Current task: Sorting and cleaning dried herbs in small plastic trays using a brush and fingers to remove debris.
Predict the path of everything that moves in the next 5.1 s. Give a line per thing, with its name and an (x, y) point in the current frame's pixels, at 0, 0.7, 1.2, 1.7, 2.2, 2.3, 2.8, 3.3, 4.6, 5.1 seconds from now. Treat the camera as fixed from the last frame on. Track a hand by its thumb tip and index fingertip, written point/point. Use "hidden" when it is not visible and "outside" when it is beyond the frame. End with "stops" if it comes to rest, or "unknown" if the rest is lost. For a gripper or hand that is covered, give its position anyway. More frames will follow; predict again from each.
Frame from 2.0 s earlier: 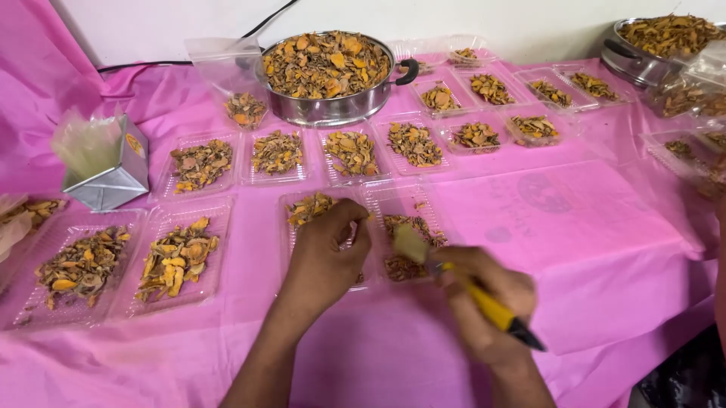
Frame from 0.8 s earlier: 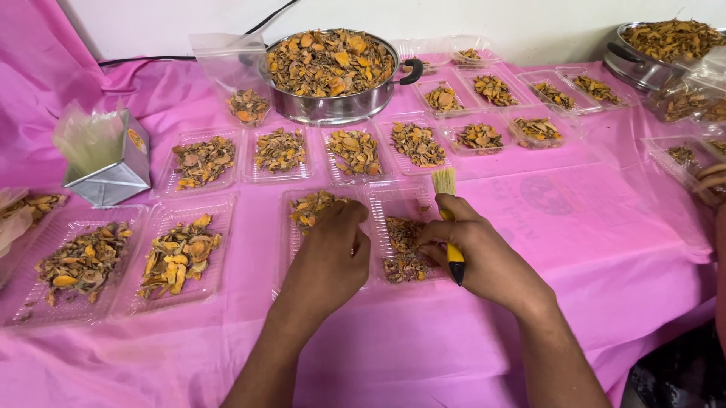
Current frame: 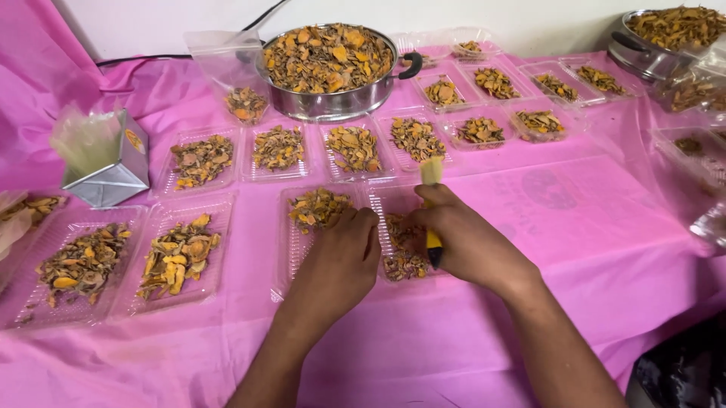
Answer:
yellow-handled paintbrush: (433, 213) (417, 218) (444, 215) (442, 235) (437, 240) (455, 248) (443, 285) (462, 272) (442, 277) (459, 302)
left hand: (375, 234)/(376, 236) (376, 235)/(376, 237) (378, 236)/(381, 238) (394, 241)/(403, 236) (391, 253)/(384, 257) (377, 247)/(377, 248) (372, 244)/(373, 248) (381, 249)/(383, 248) (397, 266)/(397, 266) (406, 257)/(413, 261)
right hand: (419, 254)/(410, 238) (421, 255)/(399, 244) (412, 232)/(409, 225) (404, 245)/(400, 242) (413, 234)/(405, 237) (440, 233)/(429, 217) (434, 275)/(415, 256) (449, 255)/(424, 243) (429, 270)/(408, 241) (421, 269)/(417, 261)

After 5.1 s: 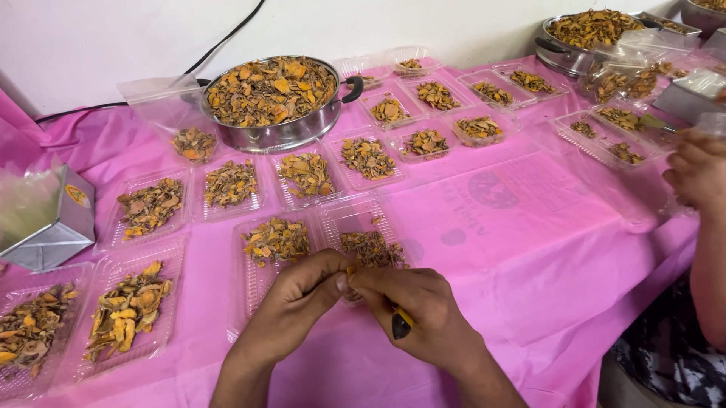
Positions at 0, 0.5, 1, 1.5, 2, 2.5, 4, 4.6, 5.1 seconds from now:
yellow-handled paintbrush: (400, 314) (408, 312) (410, 312) (425, 294) (434, 237) (374, 239) (388, 284) (416, 251) (407, 219)
left hand: (347, 277)/(357, 280) (348, 278)/(358, 296) (347, 279)/(355, 290) (340, 279)/(348, 280) (311, 266)/(301, 271) (329, 258)/(319, 280) (311, 262)/(312, 263) (280, 241)/(281, 258) (274, 260)/(269, 215)
right hand: (362, 288)/(356, 281) (356, 296)/(352, 284) (352, 295)/(356, 275) (377, 275)/(373, 258) (453, 239)/(422, 202) (377, 279)/(358, 287) (397, 293)/(368, 264) (407, 242)/(389, 233) (401, 246)/(396, 255)

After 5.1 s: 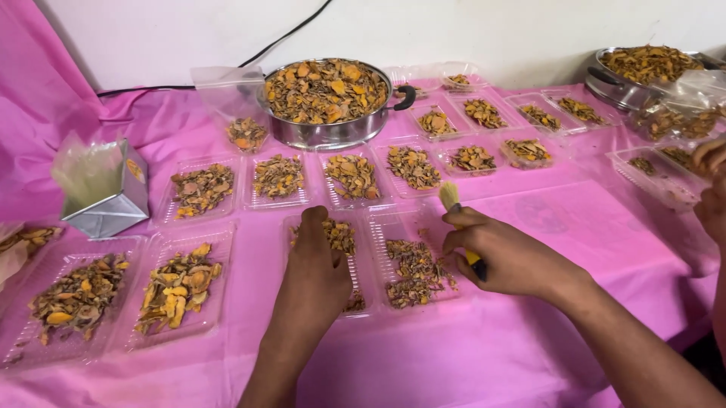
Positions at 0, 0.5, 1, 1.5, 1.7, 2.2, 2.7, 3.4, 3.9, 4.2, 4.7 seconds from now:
yellow-handled paintbrush: (464, 233) (459, 235) (455, 237) (485, 273) (481, 293) (480, 294) (501, 280) (479, 290) (478, 262) (446, 261) (451, 269)
left hand: (331, 258)/(328, 213) (340, 265)/(351, 234) (406, 263)/(416, 259) (398, 264)/(400, 272) (385, 260)/(388, 258) (390, 262)/(397, 262) (395, 263)/(401, 269) (384, 261)/(390, 266) (397, 275)/(397, 282) (405, 282)/(409, 290) (410, 276)/(412, 285)
right hand: (455, 259)/(449, 268) (474, 269)/(451, 272) (416, 260)/(416, 247) (473, 264)/(466, 241) (475, 273)/(449, 277) (480, 274)/(455, 273) (510, 263)/(487, 254) (491, 285)/(460, 272) (465, 258)/(447, 250) (420, 277)/(413, 265) (421, 282)/(423, 275)

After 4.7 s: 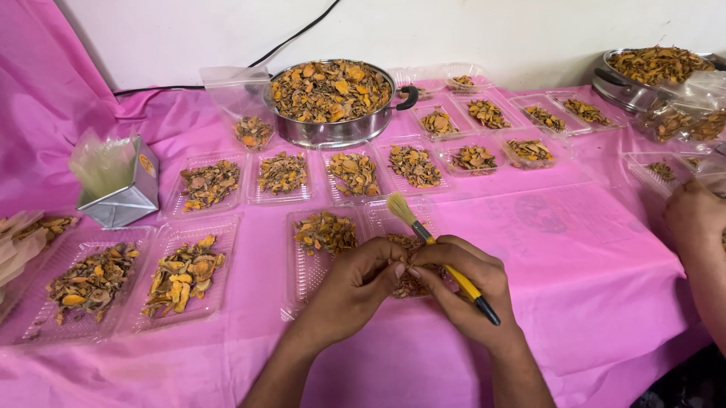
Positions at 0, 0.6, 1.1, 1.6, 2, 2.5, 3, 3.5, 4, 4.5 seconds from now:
yellow-handled paintbrush: (442, 257) (436, 271) (419, 283) (474, 284) (480, 261) (442, 209) (434, 226) (446, 236) (469, 254) (450, 294)
left hand: (403, 264)/(405, 273) (398, 265)/(396, 280) (392, 278)/(390, 285) (380, 259)/(364, 266) (353, 252)/(354, 251) (344, 243)/(339, 254) (341, 240)/(338, 252) (392, 261)/(396, 255) (380, 263)/(378, 267) (374, 256)/(369, 262)
right hand: (413, 269)/(415, 262) (416, 275)/(409, 268) (403, 294)/(394, 285) (455, 284)/(440, 269) (462, 264)/(449, 249) (445, 236)/(415, 235) (433, 264)/(420, 261) (410, 263)/(403, 254) (465, 251)/(459, 210) (454, 293)/(433, 268)

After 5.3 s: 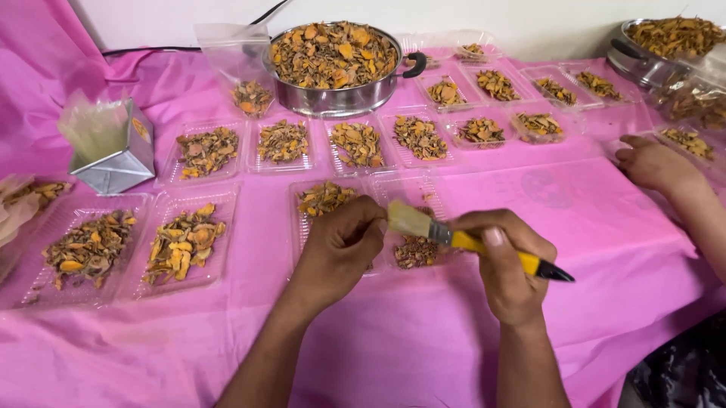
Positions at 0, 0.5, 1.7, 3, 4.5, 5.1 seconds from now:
yellow-handled paintbrush: (476, 243) (489, 213) (340, 176) (437, 182) (447, 213) (459, 207)
left hand: (376, 226)/(386, 234) (348, 210)/(352, 219) (295, 230)/(287, 207) (350, 206)/(350, 220) (400, 233)/(398, 240) (398, 227)/(395, 239)
right hand: (492, 231)/(457, 223) (475, 207)/(454, 206) (327, 184)/(316, 184) (418, 222)/(419, 218) (412, 235)/(408, 227) (410, 234)/(412, 213)

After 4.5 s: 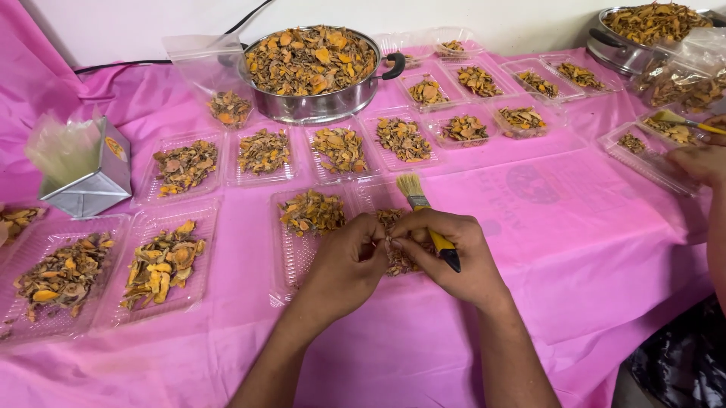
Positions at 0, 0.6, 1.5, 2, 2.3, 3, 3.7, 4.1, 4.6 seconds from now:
yellow-handled paintbrush: (429, 222) (440, 216) (446, 221) (464, 229) (469, 245) (435, 282) (459, 269) (421, 225) (422, 229)
left hand: (384, 243)/(382, 251) (381, 238)/(377, 251) (396, 234)/(415, 250) (380, 231)/(384, 244) (379, 230)/(397, 225) (362, 223)/(374, 221) (366, 221)/(374, 232) (391, 250)/(402, 256) (392, 253)/(395, 265)
right hand: (395, 245)/(390, 238) (391, 246)/(392, 224) (397, 244)/(393, 224) (453, 231)/(435, 198) (505, 266)/(456, 225) (448, 293)/(415, 269) (471, 270)/(434, 251) (406, 243)/(390, 226) (403, 250)/(395, 243)

